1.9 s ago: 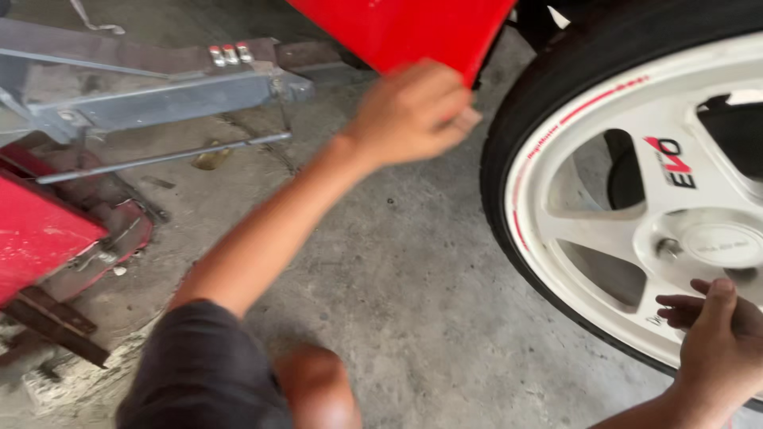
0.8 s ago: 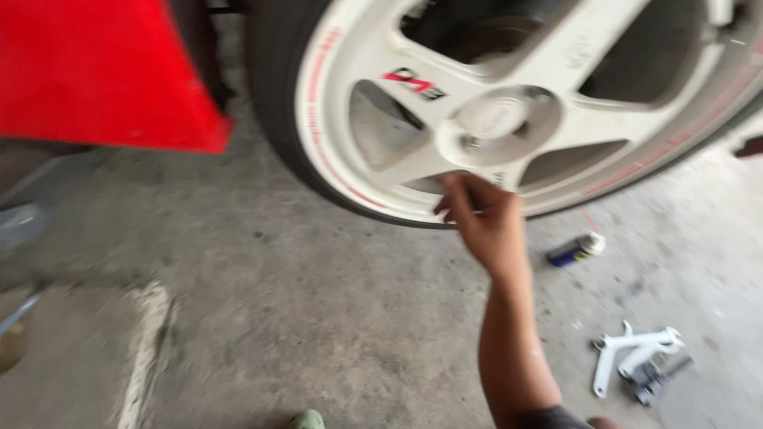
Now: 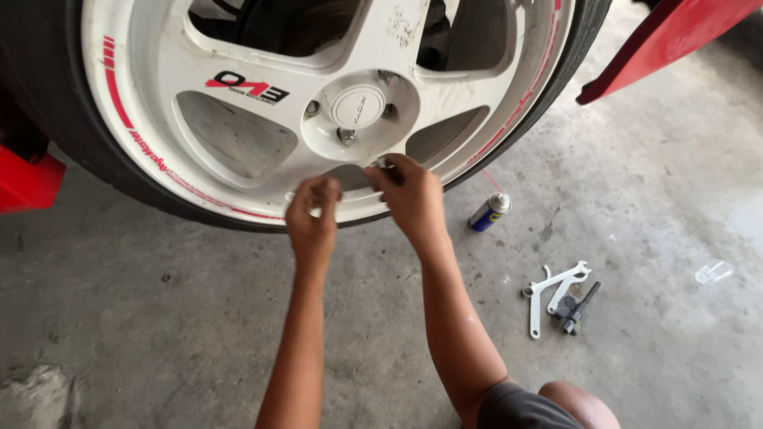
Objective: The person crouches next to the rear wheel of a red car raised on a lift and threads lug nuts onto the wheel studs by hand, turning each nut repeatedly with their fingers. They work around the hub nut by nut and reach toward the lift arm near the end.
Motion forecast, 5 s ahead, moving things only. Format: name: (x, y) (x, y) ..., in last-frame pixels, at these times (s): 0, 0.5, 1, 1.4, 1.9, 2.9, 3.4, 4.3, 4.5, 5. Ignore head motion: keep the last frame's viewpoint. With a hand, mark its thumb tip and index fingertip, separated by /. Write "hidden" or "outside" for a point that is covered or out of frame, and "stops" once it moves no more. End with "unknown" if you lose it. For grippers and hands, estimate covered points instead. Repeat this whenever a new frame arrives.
chrome lug nut: (383, 163) (391, 113) (401, 113) (403, 110) (413, 109) (398, 110) stops
left hand: (340, 180)/(341, 179) (410, 169)/(372, 166) (404, 182)/(377, 154) (410, 188)/(388, 174) (377, 184)/(372, 167) (420, 188)/(382, 168) (416, 186)/(378, 165) (416, 184)/(369, 164) stops
right hand: (369, 169)/(379, 168) (392, 128)/(402, 114) (391, 133)/(397, 120) (388, 138)/(396, 115) (380, 134)/(395, 121) (391, 131)/(407, 116) (391, 129)/(406, 116) (389, 131)/(406, 115) (389, 127)/(402, 113) (389, 128)/(407, 106)

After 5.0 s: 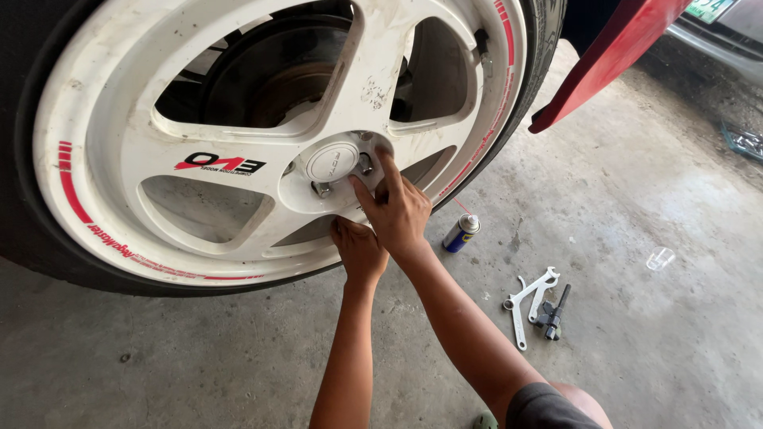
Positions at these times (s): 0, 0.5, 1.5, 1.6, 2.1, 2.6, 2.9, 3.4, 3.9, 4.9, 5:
left hand: (390, 219)/(340, 206) (390, 218)/(339, 206) (389, 219)/(342, 207) (389, 219)/(346, 206) (391, 219)/(340, 208) (388, 220)/(339, 208) (387, 221)/(348, 208) (385, 222)/(349, 206) (388, 222)/(346, 205) (383, 226)/(375, 223) (384, 230)/(380, 229)
right hand: (359, 178)/(375, 156) (360, 178)/(374, 158) (360, 178)/(372, 165) (359, 180)/(375, 164) (358, 177)/(374, 164) (361, 175)/(371, 164) (359, 176)/(370, 164) (358, 179)/(371, 162) (358, 178)/(372, 159) (349, 215)/(355, 211) (344, 216)/(349, 211)

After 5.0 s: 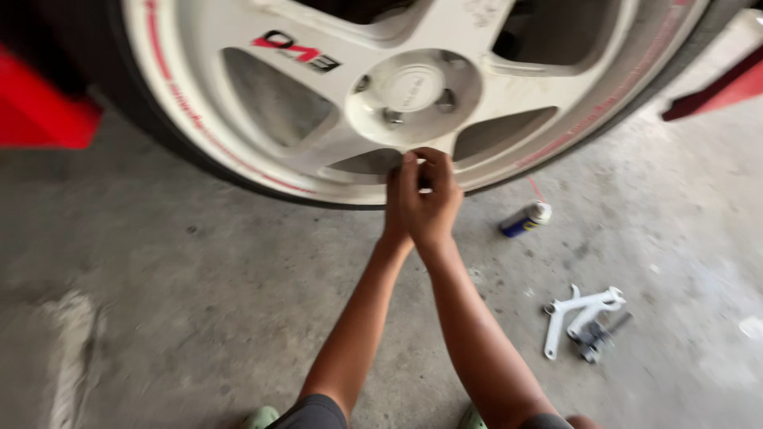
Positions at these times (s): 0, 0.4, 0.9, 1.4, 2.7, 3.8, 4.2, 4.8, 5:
chrome lug nut: hidden outside outside outside (396, 113) (362, 99) (363, 99) stops
left hand: (447, 186)/(443, 185) (263, 190)/(262, 209) outside outside (392, 146)/(327, 95) (391, 148)/(340, 95) (383, 152)/(340, 99) (392, 157)/(342, 106) (391, 157)/(342, 105)
right hand: (411, 156)/(417, 153) (388, 177)/(393, 177) (316, 193)/(322, 191) (279, 208)/(276, 205) (395, 124)/(409, 107) (375, 105)/(384, 100) (372, 110)/(369, 116) (389, 100)/(381, 106) (384, 103)/(377, 111)

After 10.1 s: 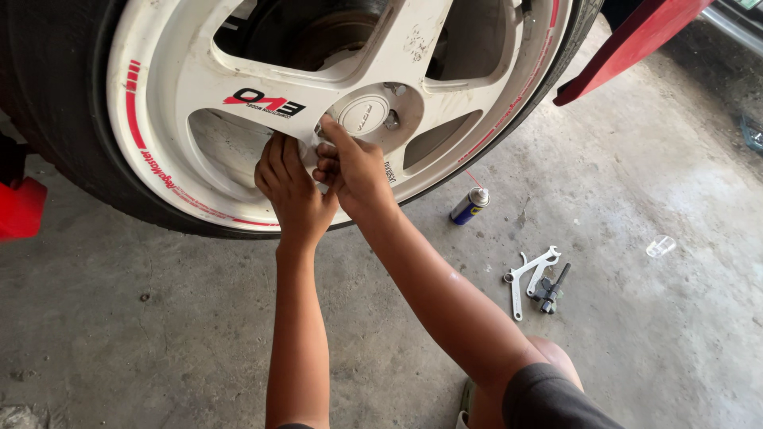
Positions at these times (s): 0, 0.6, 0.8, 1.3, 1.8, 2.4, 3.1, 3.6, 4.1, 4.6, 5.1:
left hand: (343, 167)/(290, 134) (341, 167)/(289, 134) (338, 167)/(289, 134) (343, 165)/(288, 134) (329, 174)/(289, 134) (340, 169)/(283, 144) (329, 173)/(274, 147) (333, 170)/(274, 159) (340, 202)/(286, 186) (389, 308)/(362, 303) (389, 293)/(359, 283)
right hand: (329, 121)/(320, 137) (328, 124)/(321, 138) (327, 123)/(322, 136) (327, 120)/(323, 138) (337, 136)/(328, 146) (419, 161)/(414, 163) (372, 171)/(383, 152) (372, 172)/(383, 163) (368, 175)/(379, 166) (358, 189)/(375, 161) (354, 189)/(382, 156)

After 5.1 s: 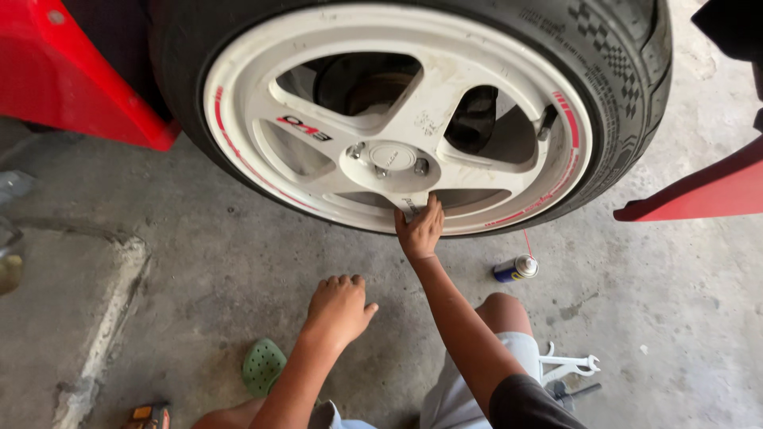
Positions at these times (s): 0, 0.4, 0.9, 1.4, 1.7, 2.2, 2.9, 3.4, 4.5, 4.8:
left hand: (372, 306)/(355, 285) (375, 228)/(362, 214) (375, 199)/(377, 201) (384, 189)/(383, 189) (391, 181)/(373, 178) stops
right hand: (398, 207)/(432, 191) (397, 205)/(431, 189) (392, 204)/(426, 189) (380, 198)/(426, 178) (378, 200)/(428, 176) (382, 196)/(427, 177) (379, 200)/(424, 181) (378, 202)/(419, 185) (376, 201)/(418, 194) (374, 207)/(418, 185)

